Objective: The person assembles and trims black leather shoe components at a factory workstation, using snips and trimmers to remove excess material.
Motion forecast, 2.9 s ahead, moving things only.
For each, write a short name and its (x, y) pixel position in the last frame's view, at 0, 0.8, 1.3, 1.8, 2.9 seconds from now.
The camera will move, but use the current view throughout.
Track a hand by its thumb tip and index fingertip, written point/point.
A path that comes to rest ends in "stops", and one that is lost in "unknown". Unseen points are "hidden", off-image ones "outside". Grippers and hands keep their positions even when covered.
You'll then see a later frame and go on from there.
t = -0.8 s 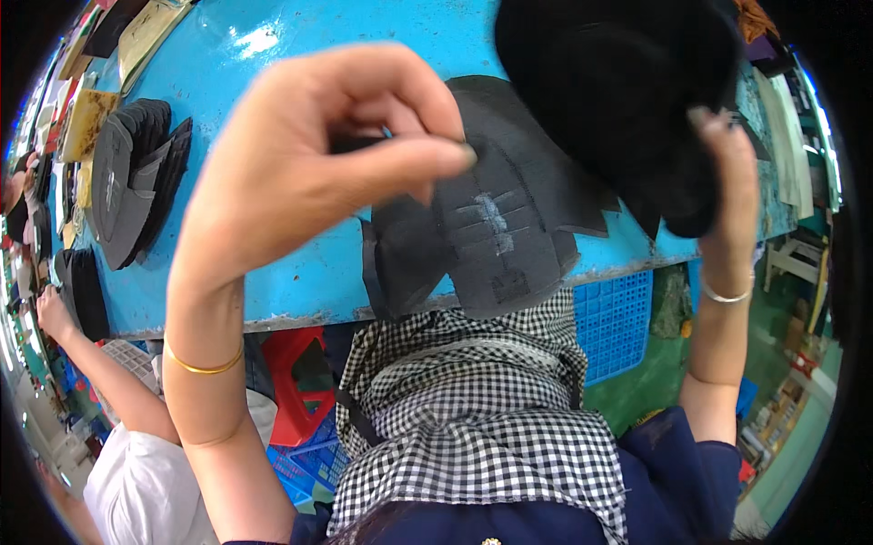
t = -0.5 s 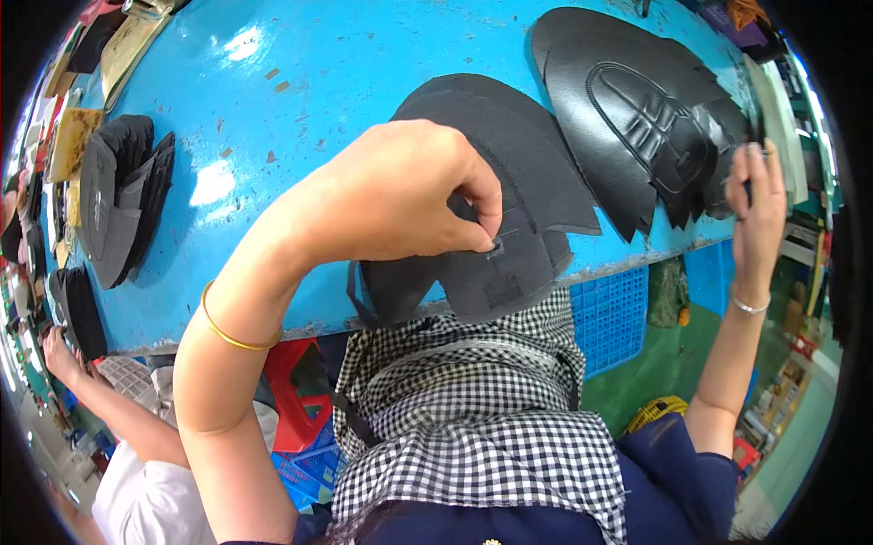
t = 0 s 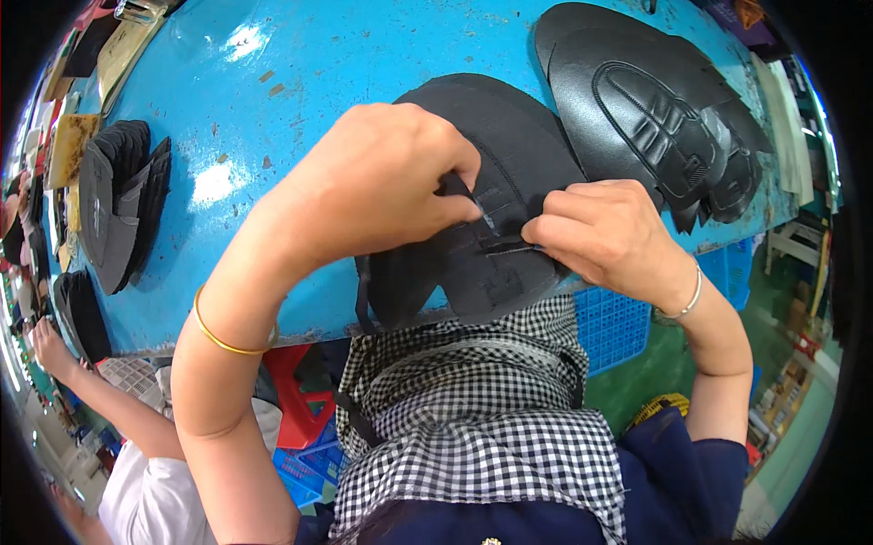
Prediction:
black shoe upper with matte grey backing: (484, 211) (477, 221) (478, 210) (476, 207) (467, 219)
blue-handled thread snips: (518, 248) (531, 197) (605, 184) (563, 191) (519, 212)
black elastic strip: (461, 192) (463, 199) (451, 225) hidden (366, 173)
left hand: (463, 204)/(452, 179) (459, 212)/(459, 191) (446, 237)/(457, 213) (459, 254)/(478, 235) (388, 191)/(397, 236)
right hand: (549, 245)/(550, 234) (532, 220)/(542, 188) (580, 190)/(597, 175) (545, 202)/(559, 190) (511, 222)/(511, 198)

